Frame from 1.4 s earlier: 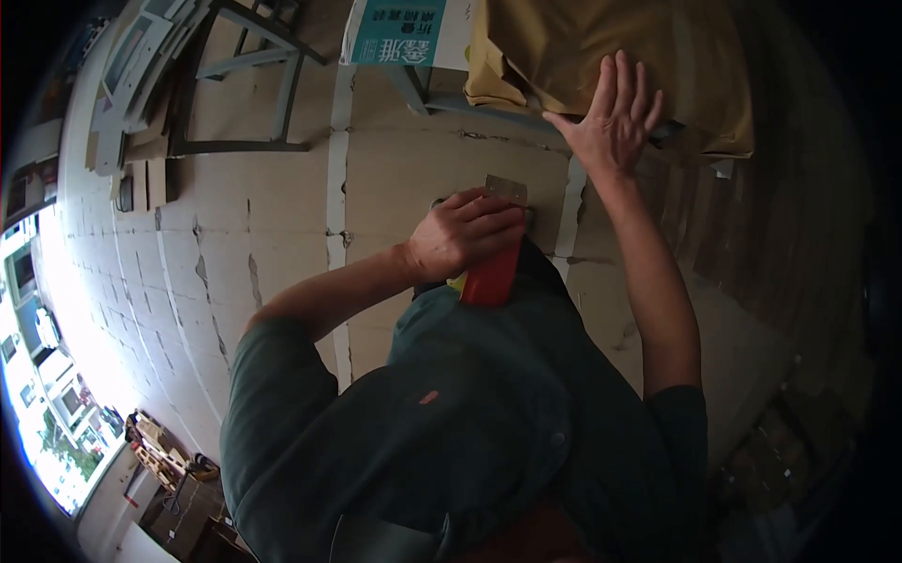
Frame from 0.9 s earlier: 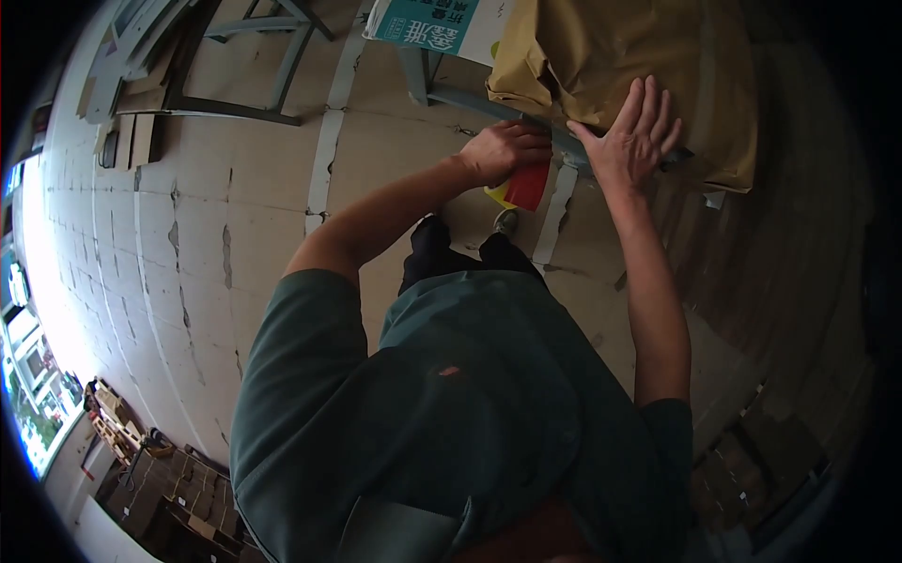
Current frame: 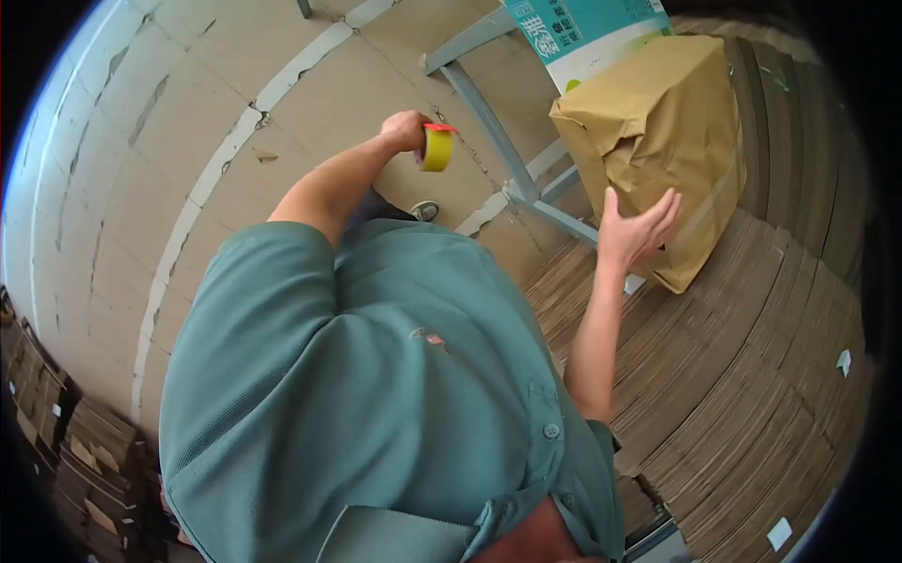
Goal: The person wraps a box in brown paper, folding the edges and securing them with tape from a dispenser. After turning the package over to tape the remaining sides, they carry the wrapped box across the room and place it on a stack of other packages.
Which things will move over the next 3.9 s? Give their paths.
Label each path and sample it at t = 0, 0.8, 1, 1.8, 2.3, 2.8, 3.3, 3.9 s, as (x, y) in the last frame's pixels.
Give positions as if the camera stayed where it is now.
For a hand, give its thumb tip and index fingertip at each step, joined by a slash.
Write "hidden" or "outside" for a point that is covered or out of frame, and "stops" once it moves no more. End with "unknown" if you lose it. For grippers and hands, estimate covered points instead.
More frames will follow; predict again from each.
red tape dispenser with yellow tape roll: (434, 146) (304, 149) (317, 123) outside outside outside (632, 5) (632, 5)
box wrapped in brown paper: (655, 148) (655, 148) (655, 148) (655, 148) (655, 148) (655, 148) (692, 161) (702, 189)
left hand: (427, 141)/(431, 128) (301, 141)/(300, 136) (316, 113)/(314, 109) outside outside outside (716, 30)/(704, 23) (717, 52)/(701, 52)
right hand: (603, 189)/(661, 188) (542, 174)/(557, 150) (694, 178)/(656, 146) (655, 155)/(635, 141) (626, 131)/(628, 147) (630, 148)/(615, 152) (578, 193)/(577, 165) (607, 249)/(612, 221)

